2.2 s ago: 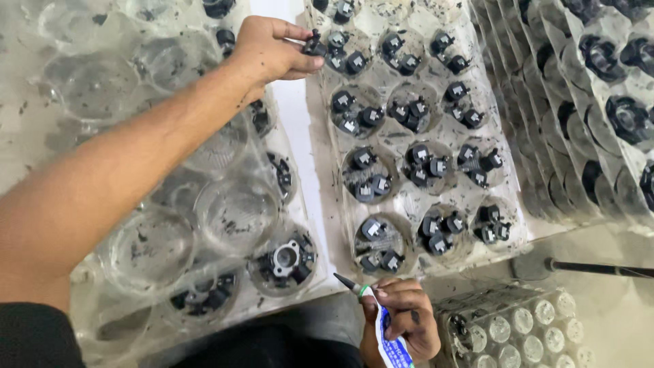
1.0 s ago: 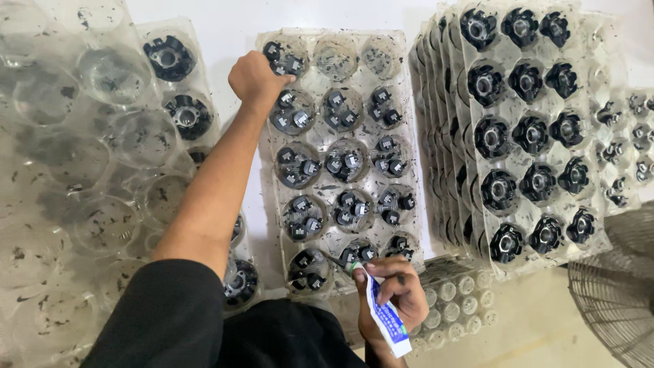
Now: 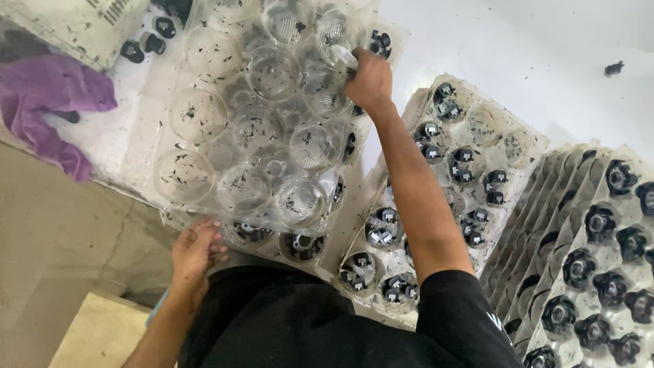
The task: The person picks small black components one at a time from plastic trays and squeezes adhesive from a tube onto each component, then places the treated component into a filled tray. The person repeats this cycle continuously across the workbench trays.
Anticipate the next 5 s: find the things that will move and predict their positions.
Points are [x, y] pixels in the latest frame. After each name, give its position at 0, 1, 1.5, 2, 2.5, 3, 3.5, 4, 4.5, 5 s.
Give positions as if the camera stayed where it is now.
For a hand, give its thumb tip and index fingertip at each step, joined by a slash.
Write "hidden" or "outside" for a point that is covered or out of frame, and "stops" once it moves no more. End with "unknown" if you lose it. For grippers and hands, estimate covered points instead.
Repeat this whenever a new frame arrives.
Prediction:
blue and white adhesive tube: [345, 57] [595, 199] [452, 277] [443, 258] [379, 222] [286, 221] [268, 278] [265, 315] [260, 314] [218, 336]
empty clear plastic tray: [261, 107] [413, 97] [490, 88] [544, 82] [544, 82] [544, 82] [544, 82] [544, 82] [544, 82] hidden
small black component: [133, 51] [133, 51] [133, 51] [133, 51] [133, 51] [139, 77] [146, 105] [153, 136] [181, 244] [198, 268]
left hand: [214, 229]/[210, 226] [361, 73]/[354, 32] unknown
right hand: [354, 73]/[354, 57] [566, 175]/[592, 170] [436, 259]/[445, 257] [426, 242]/[432, 252] [366, 210]/[362, 206] [301, 220]/[282, 210] [255, 267]/[267, 264] [258, 293]/[270, 289] [255, 293]/[268, 290] [213, 310]/[228, 329]

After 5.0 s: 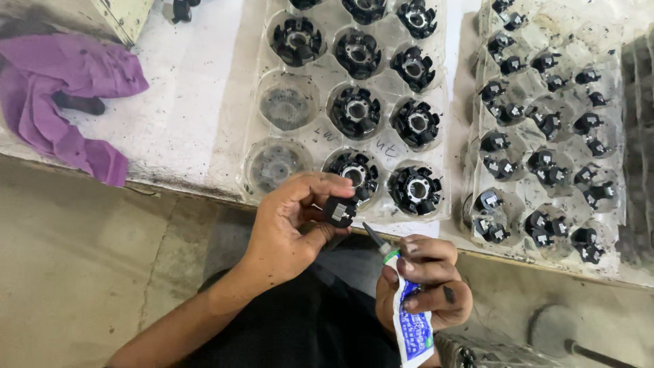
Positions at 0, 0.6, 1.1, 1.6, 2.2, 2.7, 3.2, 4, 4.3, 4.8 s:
blue and white adhesive tube: [408, 305] [397, 302] [395, 304] [392, 297] [415, 289] [419, 287] [400, 291] [359, 265] [379, 228] [400, 290]
small black component: [339, 212] [347, 212] [346, 210] [348, 206] [353, 209] [345, 211] [348, 218] [320, 196] [316, 199] [324, 224]
left hand: [338, 227]/[346, 192] [339, 231]/[359, 195] [341, 232]/[361, 195] [346, 232]/[360, 191] [358, 231]/[359, 195] [354, 236]/[353, 201] [341, 224]/[363, 212] [313, 208]/[331, 190] [311, 212]/[319, 189] [319, 237]/[334, 216]
right hand: [383, 267]/[416, 292] [370, 267]/[403, 293] [371, 272]/[402, 295] [370, 264]/[400, 287] [405, 249]/[440, 269] [393, 250]/[427, 270] [399, 255]/[422, 255] [337, 255]/[352, 237] [361, 224]/[371, 225] [356, 259]/[385, 236]

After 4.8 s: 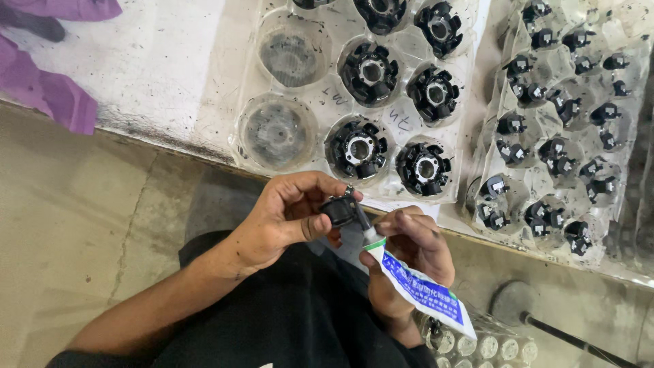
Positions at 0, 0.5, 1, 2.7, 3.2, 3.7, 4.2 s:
blue and white adhesive tube: [411, 283] [410, 293] [412, 286] [461, 230] [462, 230] [462, 229] [456, 233]
small black component: [339, 210] [338, 215] [338, 210] hidden hidden hidden [653, 2]
left hand: [326, 218]/[343, 195] [330, 224]/[350, 202] [330, 216]/[351, 203] [555, 15]/outside unknown
right hand: [363, 245]/[400, 223] [356, 241]/[379, 238] [359, 238]/[382, 236] [445, 206]/[462, 211] [393, 220]/[410, 220] [450, 197]/[467, 204] [451, 195]/[466, 200]

